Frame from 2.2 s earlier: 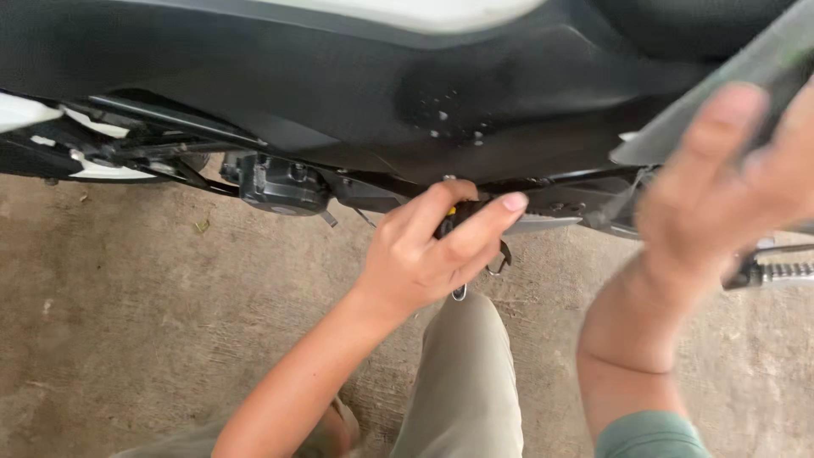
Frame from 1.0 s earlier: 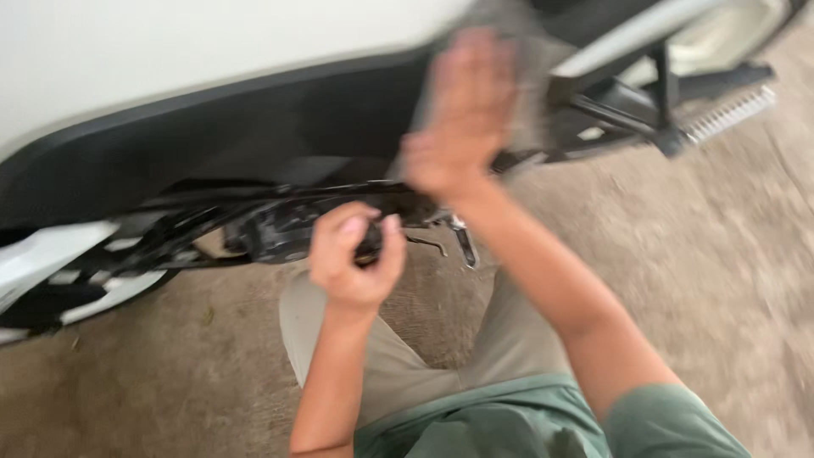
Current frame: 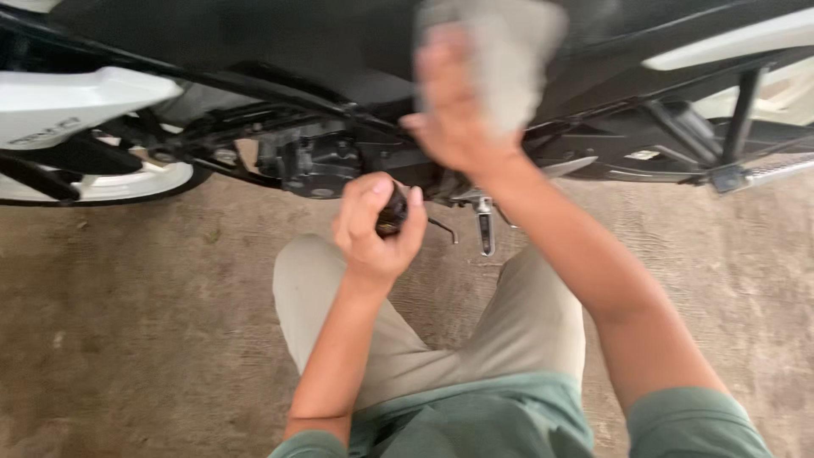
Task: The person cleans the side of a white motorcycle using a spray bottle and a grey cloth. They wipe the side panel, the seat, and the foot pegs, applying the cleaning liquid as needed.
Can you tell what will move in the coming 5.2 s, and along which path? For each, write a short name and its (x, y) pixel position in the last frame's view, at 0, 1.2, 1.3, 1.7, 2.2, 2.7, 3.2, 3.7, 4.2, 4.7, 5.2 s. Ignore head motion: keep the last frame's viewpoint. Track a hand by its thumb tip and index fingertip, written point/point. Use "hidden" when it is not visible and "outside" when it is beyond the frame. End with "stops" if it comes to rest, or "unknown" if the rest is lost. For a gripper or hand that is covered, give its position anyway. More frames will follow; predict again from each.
small dark spray bottle: (390, 211) (353, 186) (352, 192) (322, 187) (346, 181) (340, 183) (334, 171) (348, 177) (358, 181) (368, 193) (379, 208)
grey cloth: (496, 66) (576, 44) (552, 35) (377, 67) (496, 2) (526, 6) outside (556, 69) (614, 62) outside (607, 47)
left hand: (416, 191)/(379, 189) (380, 155)/(332, 153) (377, 156)/(332, 157) (347, 152)/(283, 158) (373, 145)/(323, 139) (362, 143)/(313, 146) (360, 137)/(308, 133) (373, 141)/(323, 139) (384, 149)/(339, 158) (387, 155)/(343, 163) (406, 174)/(360, 178)
right hand: (417, 114)/(439, 52) (492, 92)/(538, 8) (467, 85)/(517, 1) (341, 117)/(314, 75) (423, 75)/outside (427, 90)/outside (350, 69)/outside (478, 119)/(543, 35) (528, 111)/(591, 54) (331, 74)/outside (529, 91)/(598, 12)

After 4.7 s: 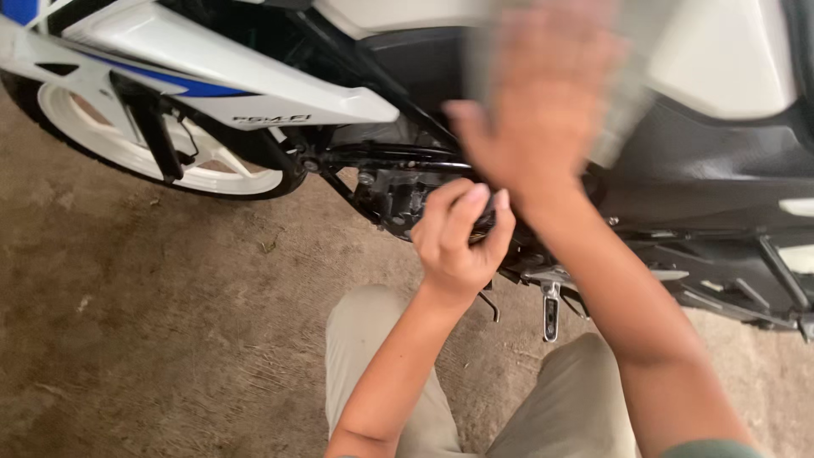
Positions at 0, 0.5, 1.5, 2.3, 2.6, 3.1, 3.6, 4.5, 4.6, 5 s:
small dark spray bottle: (482, 219) (484, 235) (525, 308) (607, 311) (684, 315) (721, 286) (714, 293) (780, 310) (787, 311) outside
grey cloth: (579, 64) (720, 149) (790, 231) (758, 188) (669, 196) outside outside outside outside outside
left hand: (502, 191)/(477, 189) (510, 212)/(483, 205) (558, 311)/(542, 287) (624, 300)/(632, 288) (687, 299)/(718, 294) (729, 283)/(785, 281) (724, 280)/(761, 274) (785, 303)/outside (794, 303)/outside outside
right hand: (460, 113)/(517, 25) (633, 169)/(717, 118) (684, 229)/(768, 215) (648, 193)/(733, 176) (642, 253)/(655, 228) outside (729, 319)/outside (715, 198)/outside (747, 209)/outside outside

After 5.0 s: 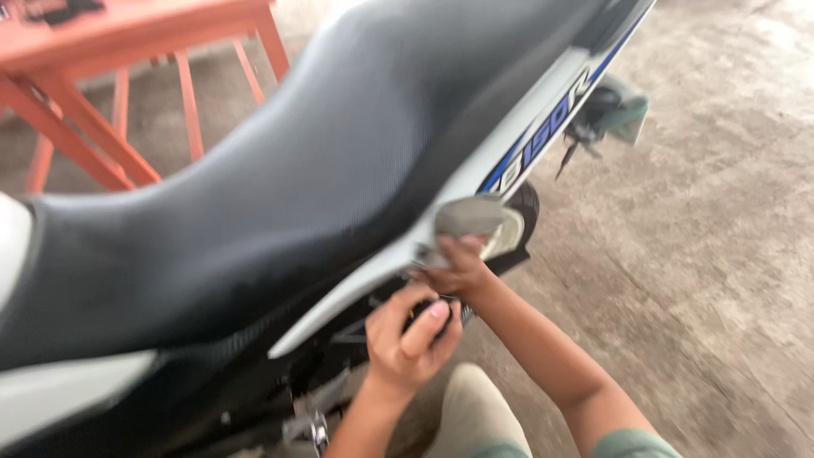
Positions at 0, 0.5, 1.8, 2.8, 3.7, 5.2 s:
small dark spray bottle: (430, 319) (425, 308) (426, 297) (410, 315) (406, 306) (371, 300)
grey cloth: (464, 221) (488, 200) (496, 112) (469, 202) (456, 220) (489, 161)
left hand: (454, 305)/(436, 307) (448, 285)/(422, 280) (449, 285)/(427, 247) (435, 298)/(406, 263) (429, 292)/(403, 256) (391, 281)/(356, 260)
right hand: (415, 258)/(441, 235) (461, 250)/(471, 208) (486, 181)/(490, 152) (447, 254)/(457, 205) (465, 254)/(471, 212) (476, 211)/(467, 169)

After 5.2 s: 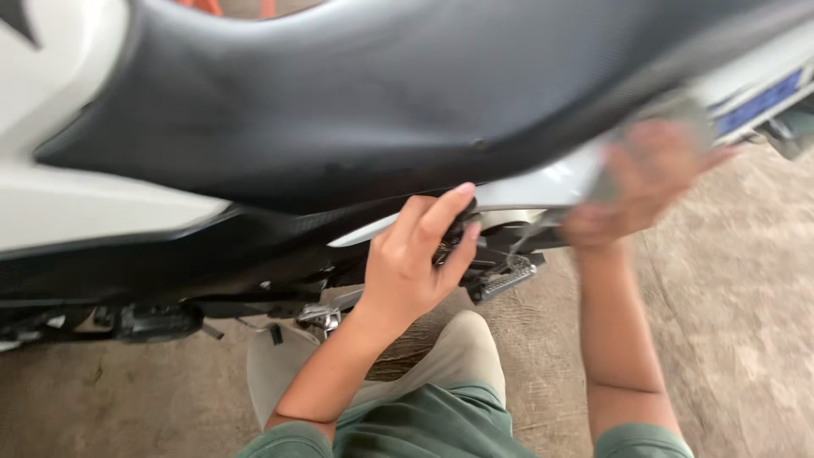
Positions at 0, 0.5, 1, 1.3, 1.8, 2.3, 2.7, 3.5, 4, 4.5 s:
small dark spray bottle: (452, 235) (466, 257) (515, 280) (546, 289) (474, 248) (318, 289) (226, 303) (249, 290) (261, 299) (337, 274)
grey cloth: (655, 140) (624, 174) (588, 179) (741, 134) (540, 188) (384, 173) (367, 184) (369, 198) (366, 293) (442, 310)
left hand: (476, 224)/(462, 186) (482, 248)/(474, 211) (533, 269)/(542, 228) (567, 281)/(581, 240) (496, 237)/(485, 203) (347, 264)/(303, 243) (258, 282)/(204, 263) (278, 275)/(228, 257) (297, 277)/(246, 259) (382, 274)/(331, 242)
right hand: (602, 191)/(618, 138) (526, 204)/(579, 162) (600, 160)/(637, 146) (646, 206)/(648, 165) (486, 222)/(491, 199) (332, 215)/(320, 185) (343, 235)/(326, 209) (334, 229)/(302, 202) (382, 292)/(371, 264) unknown

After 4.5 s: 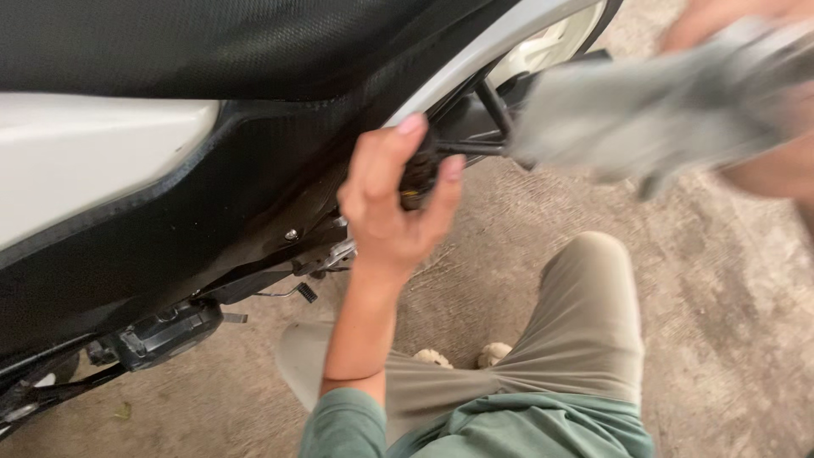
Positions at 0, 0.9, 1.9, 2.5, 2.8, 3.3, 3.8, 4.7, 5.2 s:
small dark spray bottle: (416, 174) (513, 208) (539, 213) (532, 221) (532, 226) (534, 226) (532, 229) (485, 239) (489, 229)
grey cloth: (515, 187) (626, 176) (603, 201) (596, 217) (541, 178) (565, 155) (588, 142) (536, 206) (540, 198)
left hand: (458, 161)/(407, 132) (537, 194)/(517, 177) (543, 199)/(542, 195) (540, 209)/(535, 206) (538, 209)/(539, 212) (546, 211)/(549, 211) (547, 213)/(546, 215) (511, 230)/(475, 213) (511, 219)/(476, 197)

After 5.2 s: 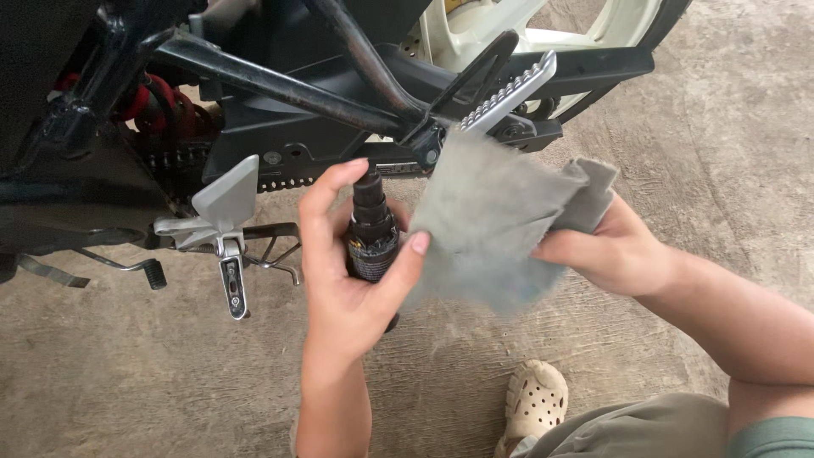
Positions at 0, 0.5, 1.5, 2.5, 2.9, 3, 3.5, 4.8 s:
small dark spray bottle: (373, 239) (422, 287) (397, 256) (427, 258) (396, 251) (392, 249) (391, 256) (349, 225)
grey cloth: (499, 223) (521, 261) (508, 303) (522, 253) (559, 131) (485, 132) (472, 151) (561, 274)
left hand: (425, 237)/(353, 172) (475, 285)/(416, 219) (462, 257)/(381, 194) (475, 261)/(420, 190) (448, 249)/(385, 189) (443, 246)/(378, 190) (436, 247)/(377, 195) (401, 216)/(333, 167)
right hand: (539, 249)/(513, 206) (496, 261)/(494, 234) (507, 258)/(486, 240) (508, 255)/(527, 216) (554, 146)/(571, 112) (515, 144)/(510, 108) (490, 153)/(469, 126) (568, 138)/(580, 125)

